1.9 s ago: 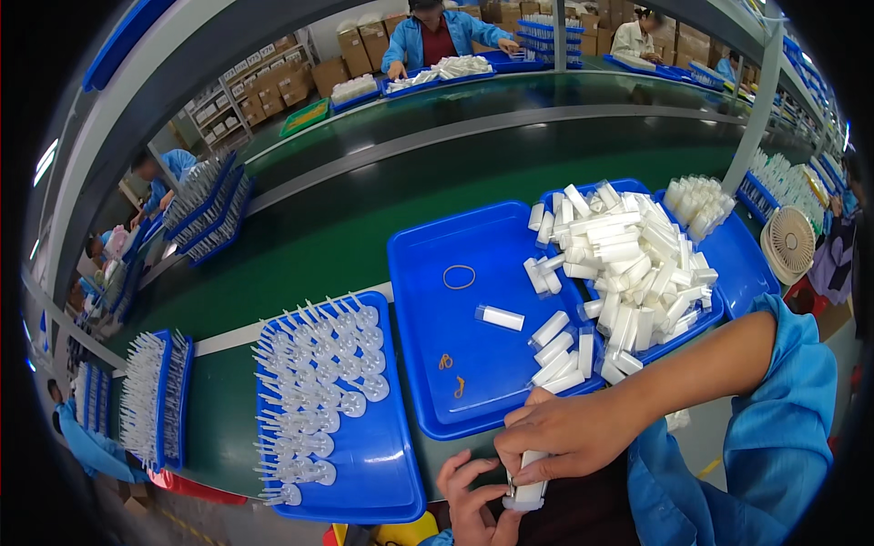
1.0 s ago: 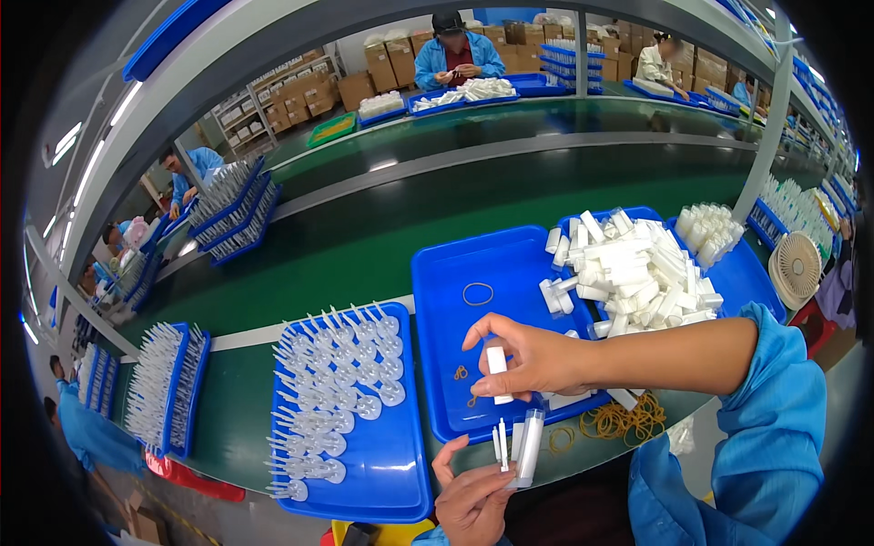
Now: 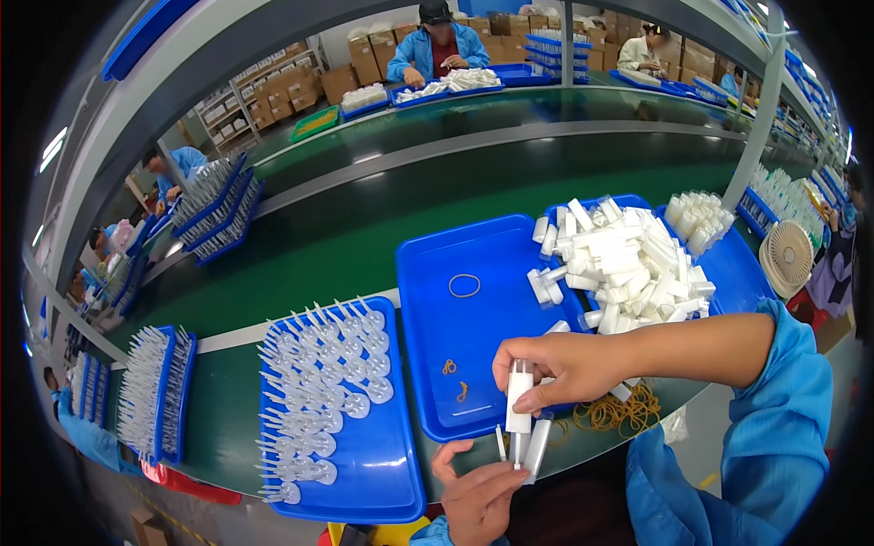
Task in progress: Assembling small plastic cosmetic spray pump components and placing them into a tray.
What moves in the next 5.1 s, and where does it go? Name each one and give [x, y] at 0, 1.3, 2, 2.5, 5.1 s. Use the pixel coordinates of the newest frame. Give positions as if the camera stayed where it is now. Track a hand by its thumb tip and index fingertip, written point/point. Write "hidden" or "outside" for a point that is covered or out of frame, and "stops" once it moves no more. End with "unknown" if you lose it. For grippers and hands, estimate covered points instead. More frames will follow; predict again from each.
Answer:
white four-pronged plastic holder: [516, 461] [514, 472] [517, 469] [534, 475] [624, 507]
white tube in clear casing: [519, 400] [498, 442] [501, 446] [521, 457] hidden
white tube in clear casing: hidden [495, 383] [505, 398] [527, 425] hidden
yellow rubber band: [464, 285] [464, 285] [464, 285] [464, 285] [655, 484]
left hand: [517, 476]/[523, 476] [518, 482]/[514, 479] [524, 479]/[515, 476] [542, 493]/[536, 485] [617, 501]/[532, 422]
right hand: [520, 414]/[503, 390] [488, 385]/[457, 360] [498, 391]/[486, 386] [509, 399]/[513, 397] [717, 433]/[707, 433]

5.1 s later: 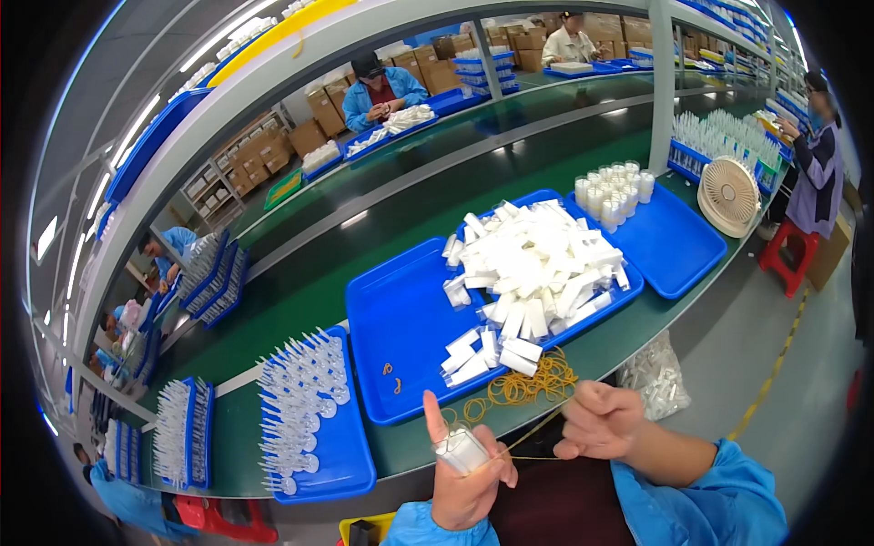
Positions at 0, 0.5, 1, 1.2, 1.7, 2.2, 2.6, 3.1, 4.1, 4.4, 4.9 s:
white four-pronged plastic holder: [462, 452] [545, 451] [654, 181] [634, 190] [614, 174] hidden hidden hidden hidden hidden hidden
white four-pronged plastic holder: hidden hidden hidden hidden [311, 407] [363, 426] [501, 406] [511, 403] [479, 456] [429, 447] [419, 448]
white tube in clear casing: hidden hidden hidden hidden hidden [454, 276] [531, 334] [535, 353] [487, 440] [433, 427] [425, 424]
left hand: [507, 462]/[430, 399] [534, 471]/[503, 417] [330, 452]/[327, 431] [321, 440]/[319, 425] [324, 423]/[317, 415] [373, 441]/[357, 430] [499, 426]/[499, 418] [508, 418]/[510, 413] [484, 467]/[471, 454] [443, 454]/[424, 448] [432, 458]/[408, 442]
right hand: [610, 394]/[585, 393] [537, 467]/[524, 445] [652, 179]/[663, 166] [632, 188]/[643, 183] [531, 247]/[524, 225] [478, 291]/[460, 272] [532, 312]/[533, 322] [534, 326]/[537, 340] [482, 433]/[483, 430] [459, 406]/[444, 371] [478, 406]/[466, 379]

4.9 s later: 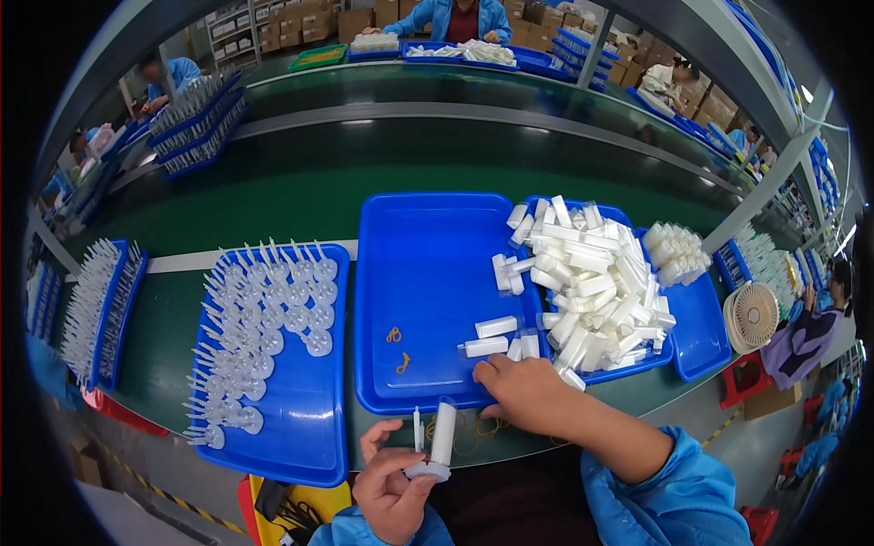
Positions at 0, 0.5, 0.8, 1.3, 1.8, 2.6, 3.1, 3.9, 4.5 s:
white four-pronged plastic holder: [427, 461] [499, 461] [510, 460] [510, 468] [487, 493] [486, 456] [495, 457] [494, 462] [502, 472]
white tube in clear casing: [442, 433] [523, 447] [534, 448] [532, 465] [502, 488] [507, 439] [520, 440] [515, 452] [520, 463]
white tube in clear casing: [514, 386] [540, 389] [540, 394] [545, 426] [511, 468] [495, 431] [505, 431] [502, 443] [497, 449]
white tube in clear casing: [485, 347] [485, 347] [485, 347] [485, 347] [485, 347] [494, 375] [512, 379] [513, 394] [525, 425]
left hand: [440, 476]/[416, 452] [504, 483]/[510, 477] [512, 484]/[520, 477] [501, 495]/[520, 495] [488, 494]/[479, 488] [487, 480]/[491, 467] [496, 481]/[503, 467] [497, 480]/[500, 469] [497, 491]/[506, 488]
right hand: [486, 413]/[485, 379] [539, 378]/[534, 361] [548, 379]/[537, 362] [554, 404]/[552, 403] [506, 475]/[498, 458] [484, 371]/[459, 334] [510, 366]/[501, 361] [508, 397]/[513, 384] [519, 414]/[522, 411]

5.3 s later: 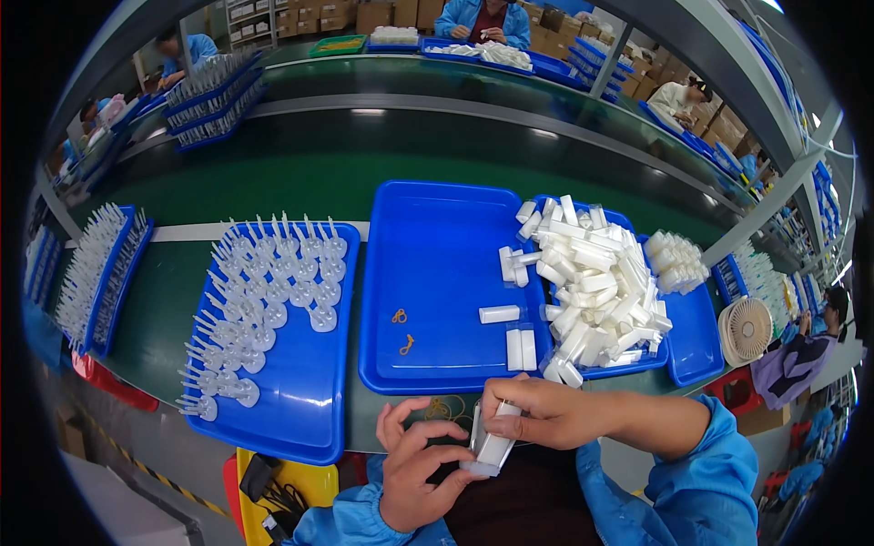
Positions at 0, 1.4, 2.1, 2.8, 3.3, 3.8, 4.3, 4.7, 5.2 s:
white four-pronged plastic holder: [482, 460] [499, 439] [515, 450] [457, 493] [405, 469] [425, 435] [402, 441] [405, 437] [473, 460]
white tube in clear casing: hidden [514, 423] [529, 435] hidden hidden hidden hidden hidden hidden
white tube in clear casing: [479, 429] [480, 411] [497, 426] hidden hidden hidden hidden hidden hidden
white tube in clear casing: [500, 314] [514, 365] [532, 404] hidden hidden hidden hidden hidden hidden
yellow rubber band: hidden hidden hidden [463, 424] [463, 424] [463, 424] [458, 429] [482, 430] [517, 430]
left hand: [480, 470]/[469, 456] [493, 463]/[499, 451] [510, 475]/[522, 462] [480, 528]/[494, 474] [444, 481]/[425, 461] [446, 430]/[428, 425] [435, 443]/[411, 438] [437, 433]/[418, 427] [492, 513]/[498, 448]
right hand: [492, 430]/[492, 425] [505, 343]/[496, 346] [520, 390]/[519, 385] [474, 525]/[457, 503] [455, 412]/[464, 408] [478, 421]/[487, 415] [464, 414]/[464, 411] [451, 417]/[451, 409] [543, 403]/[541, 412]

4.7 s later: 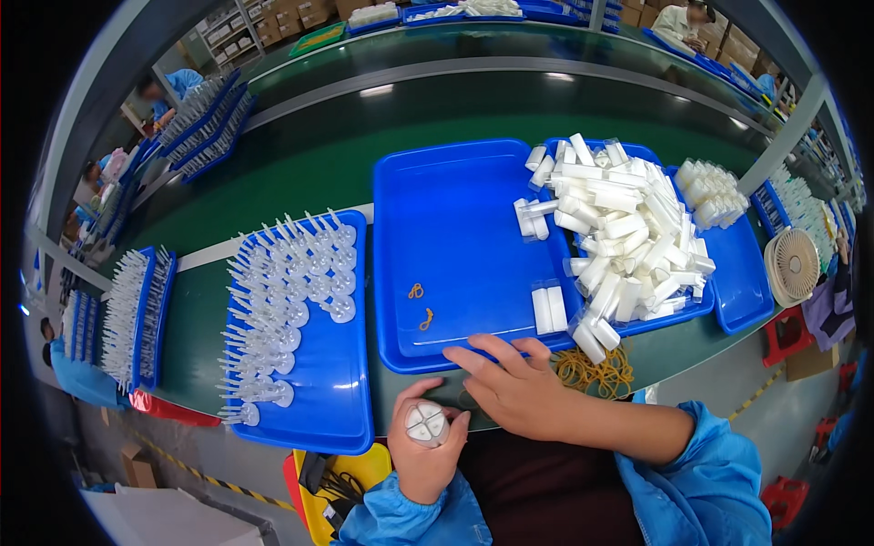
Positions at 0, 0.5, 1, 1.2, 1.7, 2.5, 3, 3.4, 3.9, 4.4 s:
white four-pronged plastic holder: [426, 423] [472, 454] [495, 409] [518, 424] [574, 398] [593, 412] [760, 225] [735, 217] [735, 214] [746, 213]
yellow rubber band: [513, 405] [546, 406] [533, 468] [570, 426] [566, 401] [583, 411] hidden hidden hidden hidden
left hand: [467, 413]/[446, 409] [515, 501]/[519, 432] [538, 432]/[464, 336] [554, 419]/[449, 345] [574, 404]/[559, 361] [567, 442]/[553, 373] [279, 420]/[264, 403] [265, 410]/[242, 401] [248, 408]/[229, 397] [244, 408]/[229, 401]
right hand: [480, 394]/[479, 387] [570, 375]/[569, 385] [595, 534]/[573, 529] [644, 400]/[596, 371] [591, 411]/[597, 378] [608, 419]/[607, 389] [761, 219]/[772, 213] [735, 212]/[744, 203] [729, 221]/[740, 205] [749, 286]/[731, 247]

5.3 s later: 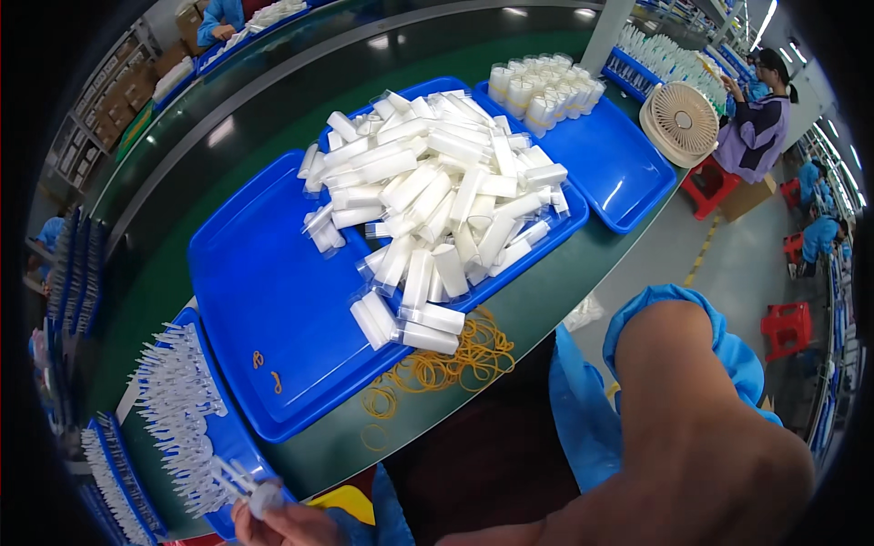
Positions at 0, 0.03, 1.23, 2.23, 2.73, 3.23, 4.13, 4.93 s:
white four-pronged plastic holder: [254, 491] [261, 486] [339, 445] [398, 464] [426, 492] [357, 475] [367, 433] [385, 475]
white tube in clear casing: [370, 324] [370, 324] [325, 323] [402, 390] [442, 505] [337, 442] [376, 410] [386, 464]
white tube in clear casing: hidden hidden hidden hidden hidden [324, 220] [339, 365] [357, 446]
left hand: [258, 518]/[242, 512] [268, 509]/[248, 502] [359, 460]/[333, 449] [384, 484]/[383, 466] [431, 513]/[414, 501] [368, 480]/[342, 476] [383, 449]/[381, 446] [384, 474]/[368, 475]
right hand: outside outside [332, 308]/[325, 310] [428, 399]/[369, 393] [472, 506]/[422, 504] [334, 230]/[318, 213] [295, 343]/[327, 344] [337, 453]/[339, 441]

